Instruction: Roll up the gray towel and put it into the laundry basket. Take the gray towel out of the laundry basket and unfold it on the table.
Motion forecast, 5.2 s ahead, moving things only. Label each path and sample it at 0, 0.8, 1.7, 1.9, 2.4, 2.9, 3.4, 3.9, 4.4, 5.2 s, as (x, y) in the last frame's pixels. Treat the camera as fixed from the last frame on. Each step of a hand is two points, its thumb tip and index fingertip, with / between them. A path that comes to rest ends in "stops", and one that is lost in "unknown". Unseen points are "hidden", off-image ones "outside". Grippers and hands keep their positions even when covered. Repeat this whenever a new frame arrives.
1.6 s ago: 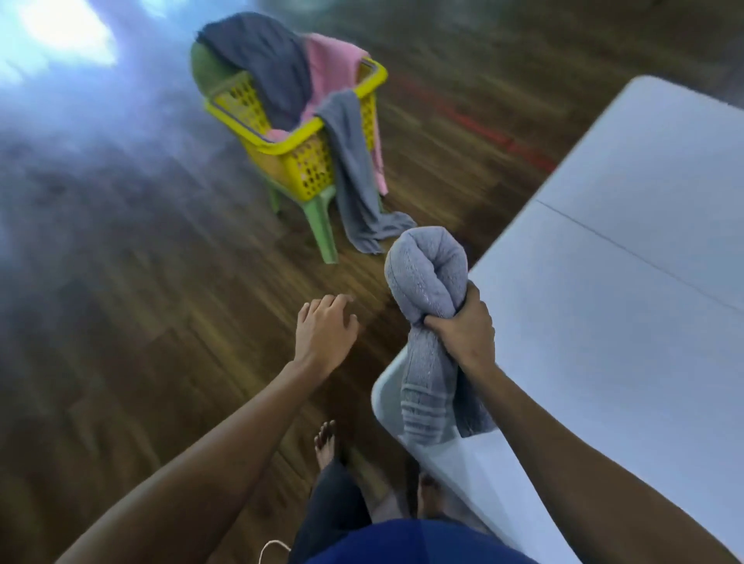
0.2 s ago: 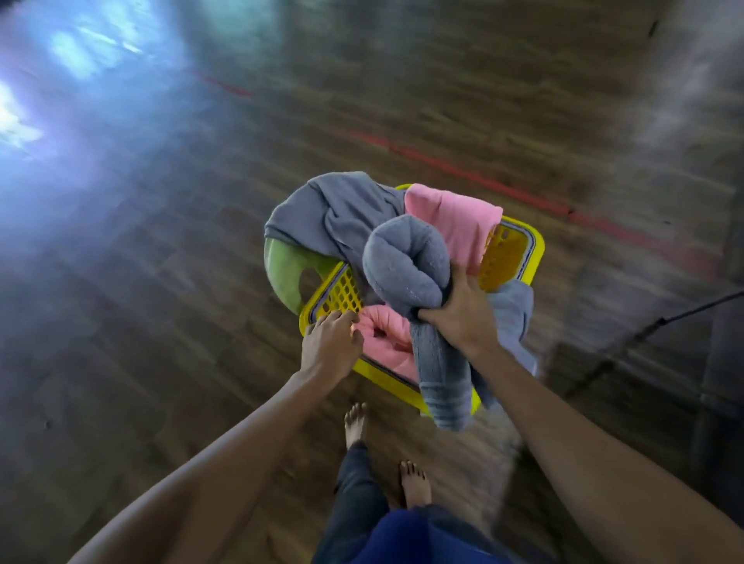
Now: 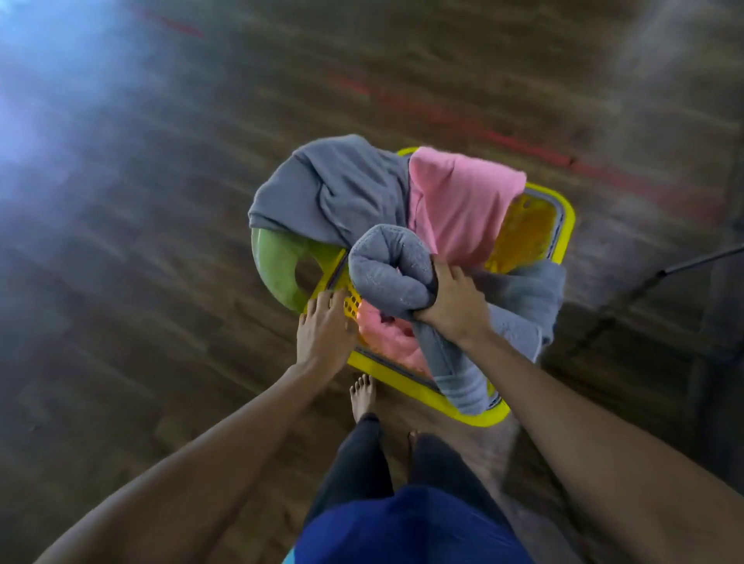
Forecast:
rolled gray towel with striped end: (416, 300) (407, 331) (423, 321) stops
gray towel with stitched border: (529, 305) (529, 305) (529, 305) (529, 305) (507, 295) (516, 288) (525, 287) (506, 288) (514, 276) (522, 268)
left hand: (348, 320)/(346, 295) (351, 313)/(351, 280) (473, 331)/(480, 321) (512, 333)/(516, 323) (526, 331)/(528, 315) (541, 317)/(539, 300) (544, 298)/(549, 273) (536, 314)/(543, 308) (544, 305)/(553, 302) (539, 285)/(543, 278)
right hand: (404, 315)/(431, 256) (397, 350)/(409, 306) (519, 363)/(516, 353) (559, 360)/(554, 358) (553, 329)/(552, 332) (583, 307)/(581, 301) (597, 317)/(595, 311) (553, 264)/(561, 246) (578, 233)/(584, 228) (572, 283)/(565, 278)

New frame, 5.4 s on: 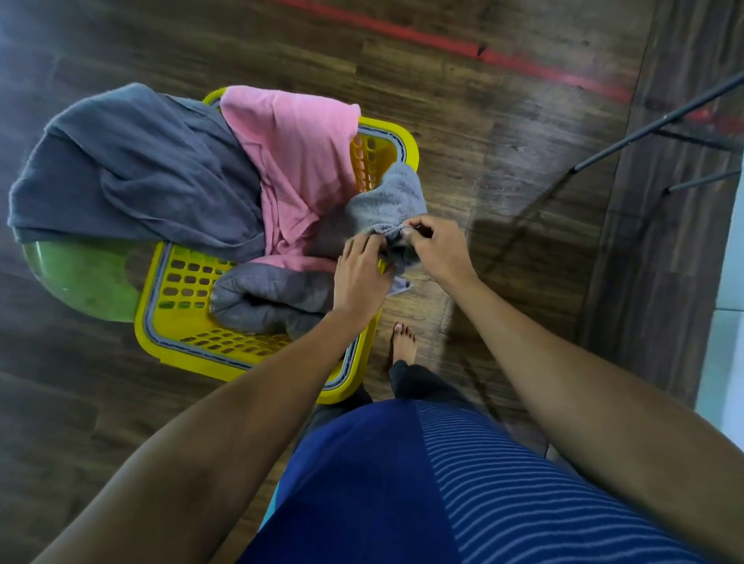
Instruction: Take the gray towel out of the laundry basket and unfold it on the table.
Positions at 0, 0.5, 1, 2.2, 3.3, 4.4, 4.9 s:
gray towel with stitched border: (386, 209) (392, 207) (392, 207) (407, 220) (394, 231) (409, 228) (403, 231)
left hand: (390, 271)/(383, 253) (374, 240)/(377, 237) (375, 239)/(375, 248) (398, 199)/(402, 212) (367, 208)/(375, 198) (325, 166)/(342, 168) (372, 125)/(397, 130)
right hand: (405, 229)/(402, 230) (412, 240)/(412, 241) (387, 254)/(385, 254) (413, 233)/(415, 218) (393, 204)/(396, 206) (446, 178)/(449, 185) (411, 151)/(429, 183)

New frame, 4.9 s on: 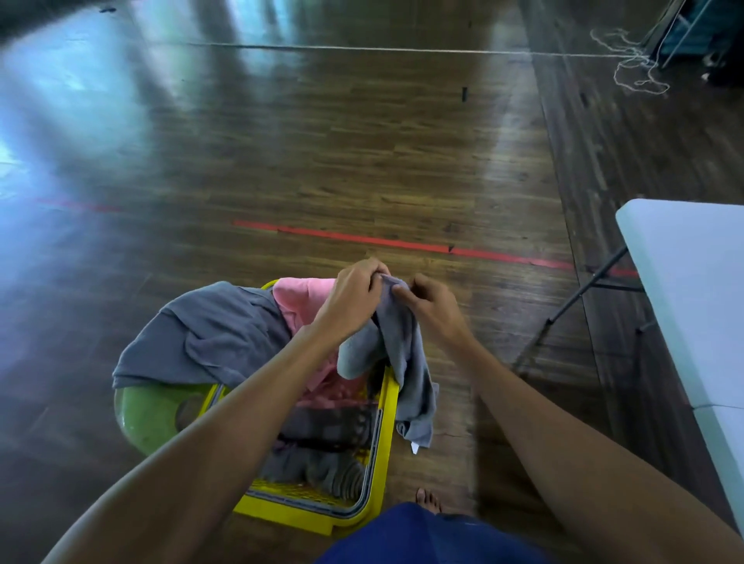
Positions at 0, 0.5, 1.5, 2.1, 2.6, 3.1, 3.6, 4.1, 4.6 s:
gray towel with stitched border: (401, 349) (410, 329) (393, 338) (425, 316) (420, 332) (428, 330) (425, 327) (425, 338) (444, 319)
left hand: (373, 279)/(387, 280) (327, 279)/(339, 278) (401, 249)/(406, 245) (398, 287)/(400, 299) (416, 251)/(420, 259) (403, 263)/(410, 273) (397, 268)/(401, 277) (423, 253)/(434, 261) (390, 265)/(394, 276)
right hand: (395, 289)/(408, 306) (441, 279)/(441, 293) (405, 251)/(403, 243) (486, 210)/(477, 209) (423, 251)/(424, 261) (441, 240)/(437, 244) (461, 231)/(457, 235) (423, 258)/(430, 258) (488, 232)/(492, 242)

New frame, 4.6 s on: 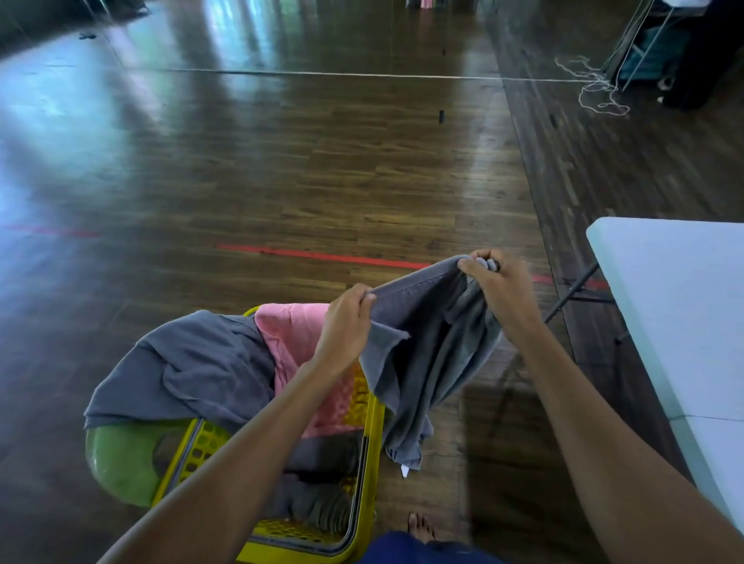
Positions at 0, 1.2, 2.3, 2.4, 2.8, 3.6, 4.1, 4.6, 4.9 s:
gray towel with stitched border: (424, 347) (497, 310) (622, 124) (639, 106) (668, 103) (669, 157) (722, 202) (734, 231) (730, 227)
left hand: (369, 295)/(374, 305) (486, 204)/(480, 220) outside outside (636, 16)/(642, 22) (582, 131)/(575, 135) (623, 222)/(625, 228) (654, 281)/(640, 290) (665, 261)/(657, 267)
right hand: (462, 261)/(466, 271) (561, 202)/(563, 218) outside outside outside outside outside outside outside

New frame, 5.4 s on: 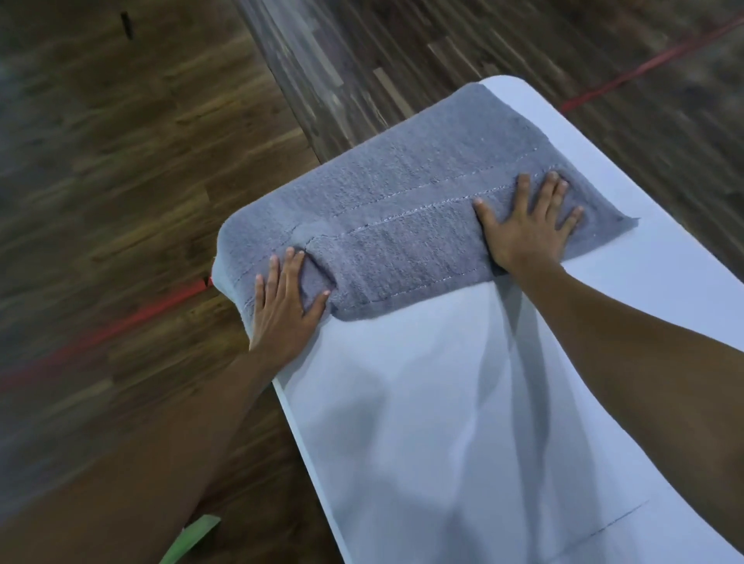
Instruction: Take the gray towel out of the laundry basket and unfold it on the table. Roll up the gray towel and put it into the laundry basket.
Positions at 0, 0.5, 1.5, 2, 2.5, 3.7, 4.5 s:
gray towel with stitched border: (378, 180) (416, 236) outside outside outside outside outside
left hand: (326, 291)/(300, 254) (454, 525)/(394, 432) outside outside outside outside outside
right hand: (480, 202)/(526, 179) (627, 376)/(669, 333) outside outside outside outside outside

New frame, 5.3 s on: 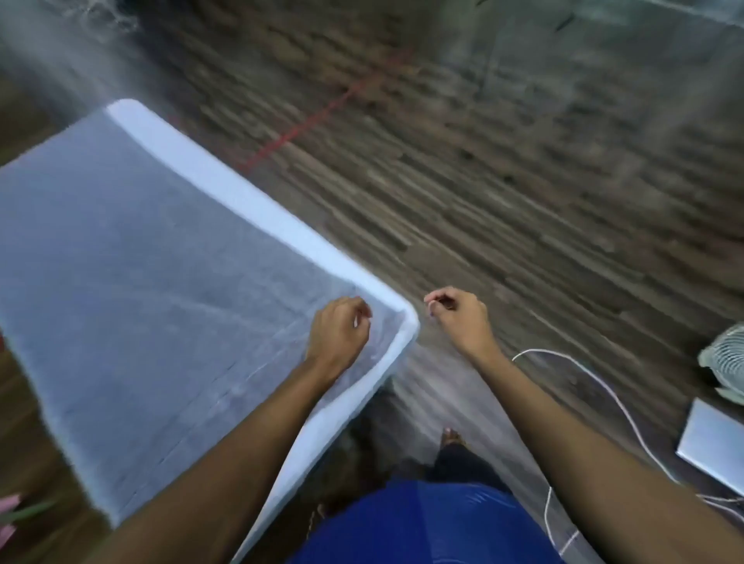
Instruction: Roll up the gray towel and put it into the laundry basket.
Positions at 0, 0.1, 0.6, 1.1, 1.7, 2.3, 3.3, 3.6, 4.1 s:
gray towel with stitched border: (122, 273) (122, 273) (122, 273) (122, 273) (159, 258) (163, 229) (169, 234) (164, 223) (158, 214)
left hand: (360, 319)/(367, 318) (402, 285)/(407, 288) (379, 207)/(382, 206) (346, 290)/(353, 287) (372, 288)/(354, 289) (383, 257)/(379, 257) (366, 249)/(364, 256) (337, 232)/(330, 235) (352, 218)/(349, 216)
right hand: (434, 308)/(423, 304) (469, 278)/(460, 275) (419, 193)/(412, 196) (329, 235)/(329, 245) (290, 245)/(290, 256) (315, 220)/(310, 226) (322, 232)/(322, 238) (319, 223)/(317, 231) (304, 201)/(303, 203)

